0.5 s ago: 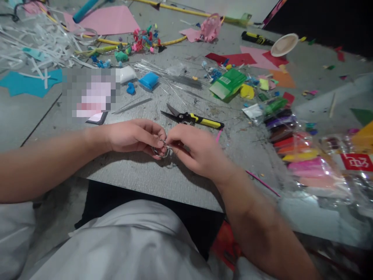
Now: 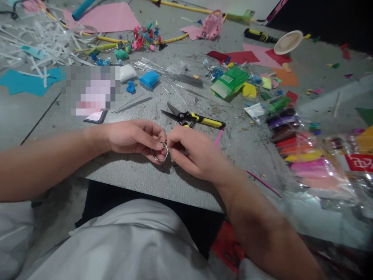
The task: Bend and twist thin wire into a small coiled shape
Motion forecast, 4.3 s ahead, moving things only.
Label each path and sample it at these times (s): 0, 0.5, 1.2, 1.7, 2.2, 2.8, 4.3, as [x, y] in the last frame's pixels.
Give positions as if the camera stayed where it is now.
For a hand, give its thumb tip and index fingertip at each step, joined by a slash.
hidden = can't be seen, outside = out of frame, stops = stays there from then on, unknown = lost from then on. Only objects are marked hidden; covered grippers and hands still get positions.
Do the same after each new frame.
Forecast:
small coiled silver wire: [161, 152] [165, 152] [163, 153] [161, 150] [160, 142] [162, 124] [158, 124]
left hand: [168, 151]/[164, 149] [169, 152]/[165, 146] [167, 152]/[163, 147] [166, 150]/[160, 144] [168, 143]/[159, 138] [176, 130]/[164, 129] [166, 128]/[165, 130]
right hand: [168, 148]/[171, 154] [171, 146]/[170, 153] [169, 149]/[168, 156] [169, 145]/[168, 152] [174, 137]/[172, 143] [175, 130]/[164, 132] [169, 132]/[164, 137]

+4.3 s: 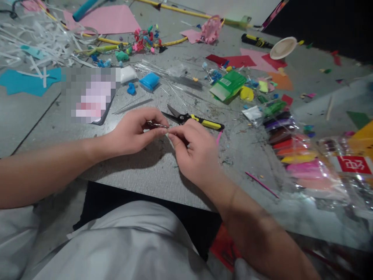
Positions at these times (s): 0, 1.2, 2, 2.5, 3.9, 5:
small coiled silver wire: [160, 126] [162, 129] [159, 141] [161, 137] [163, 134] [166, 139]
left hand: [167, 130]/[166, 132] [171, 136]/[164, 133] [161, 147]/[160, 148] [170, 150]/[163, 144] [173, 134]/[163, 131] [173, 139]/[169, 134]
right hand: [171, 134]/[165, 139] [173, 131]/[171, 139] [164, 145]/[168, 143] [155, 138]/[170, 138] [157, 130]/[169, 135] [161, 127]/[175, 138]

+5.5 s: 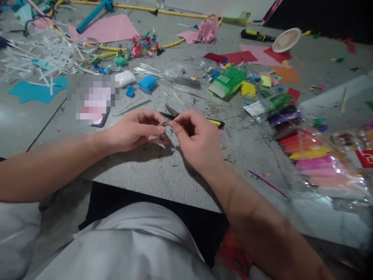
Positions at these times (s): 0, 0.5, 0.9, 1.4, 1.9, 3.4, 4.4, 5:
small coiled silver wire: [166, 131] [161, 124] [165, 124] [166, 124] [166, 124] [161, 134] [159, 139] [158, 136]
left hand: [170, 133]/[164, 127] [169, 126]/[164, 124] [172, 127]/[173, 124] [173, 127]/[174, 128] [172, 128]/[177, 128] [166, 144]/[164, 140] [162, 144]/[159, 147] [165, 143]/[157, 141]
right hand: [168, 121]/[171, 128] [172, 130]/[159, 130] [169, 126]/[165, 127] [167, 124]/[168, 127] [167, 123]/[168, 125] [157, 140]/[169, 139] [163, 142]/[168, 145] [164, 142]/[166, 145]

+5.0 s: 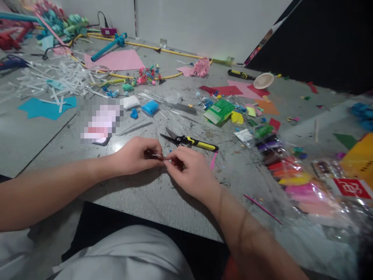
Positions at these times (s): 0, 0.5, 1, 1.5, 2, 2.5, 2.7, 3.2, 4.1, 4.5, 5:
small coiled silver wire: [159, 157] [163, 154] [159, 147] [157, 151] [157, 149] [159, 151] [160, 151] [162, 153] [159, 156] [158, 157] [156, 153]
left hand: [165, 164]/[157, 162] [168, 164]/[165, 162] [171, 159]/[159, 150] [170, 163]/[160, 156] [167, 158]/[161, 155] [170, 157]/[162, 156] [170, 159]/[162, 155] [172, 165]/[161, 155] [169, 164]/[162, 153] [168, 173]/[159, 157] [164, 163]/[160, 156]
right hand: [164, 163]/[166, 166] [169, 155]/[173, 160] [169, 157]/[164, 162] [161, 161]/[166, 167] [163, 155]/[165, 155] [163, 154]/[168, 153] [163, 154]/[170, 150] [159, 157]/[165, 160] [162, 166]/[166, 163] [153, 168]/[166, 166] [153, 163]/[165, 161]

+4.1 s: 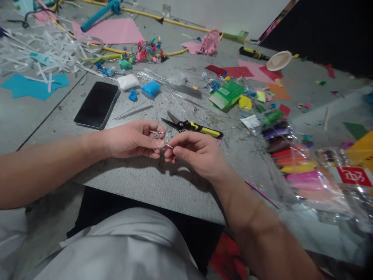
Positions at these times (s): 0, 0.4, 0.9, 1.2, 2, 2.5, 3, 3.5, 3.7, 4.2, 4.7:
small coiled silver wire: [160, 141] [159, 142] [156, 138] [160, 139] [162, 143] [162, 134] [157, 137] [159, 127] [154, 125] [152, 120] [147, 115]
black and yellow snips: [191, 127] [191, 127] [191, 127] [191, 127] [191, 127] [191, 127] [191, 127] [192, 133] [198, 130] [187, 145] [183, 148]
left hand: [171, 149]/[163, 138] [169, 159]/[160, 142] [165, 149]/[161, 142] [164, 150]/[165, 142] [163, 150]/[163, 148] [172, 144]/[162, 133] [169, 152]/[159, 139] [169, 135]/[161, 123] [169, 136]/[153, 120] [170, 127]/[140, 116] [161, 130]/[141, 117]
right hand: [163, 151]/[168, 149] [153, 153]/[167, 152] [153, 148]/[167, 146] [157, 145]/[170, 145] [166, 145]/[172, 144] [159, 140]/[170, 138] [157, 143]/[169, 148] [191, 146]/[193, 136] [198, 141]/[197, 135] [169, 148]/[171, 139] [172, 148]/[173, 150]

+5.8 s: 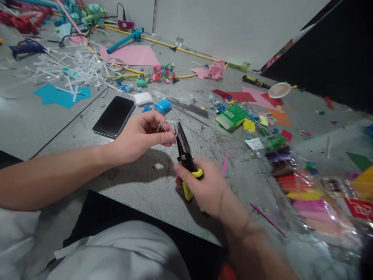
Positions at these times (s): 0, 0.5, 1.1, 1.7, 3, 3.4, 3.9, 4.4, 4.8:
small coiled silver wire: [167, 131] [167, 130] [164, 131] [163, 131] [159, 136] [158, 137] [158, 136] [158, 137] [157, 134]
black and yellow snips: [188, 167] [186, 169] [184, 168] [200, 157] [205, 159] [201, 158] [199, 157] [199, 157] [197, 154]
left hand: [181, 136]/[164, 130] [183, 140]/[165, 131] [180, 139]/[164, 130] [170, 130]/[164, 123] [185, 144]/[172, 145] [183, 149]/[164, 152] [177, 143]/[162, 153] [178, 147]/[160, 155] [179, 142]/[163, 147]
right hand: [170, 164]/[178, 178] [165, 167]/[176, 181] [162, 164]/[176, 179] [189, 158]/[193, 150] [204, 158]/[203, 146] [201, 158]/[200, 146] [200, 156]/[201, 145] [199, 158]/[199, 145] [202, 154]/[200, 145]

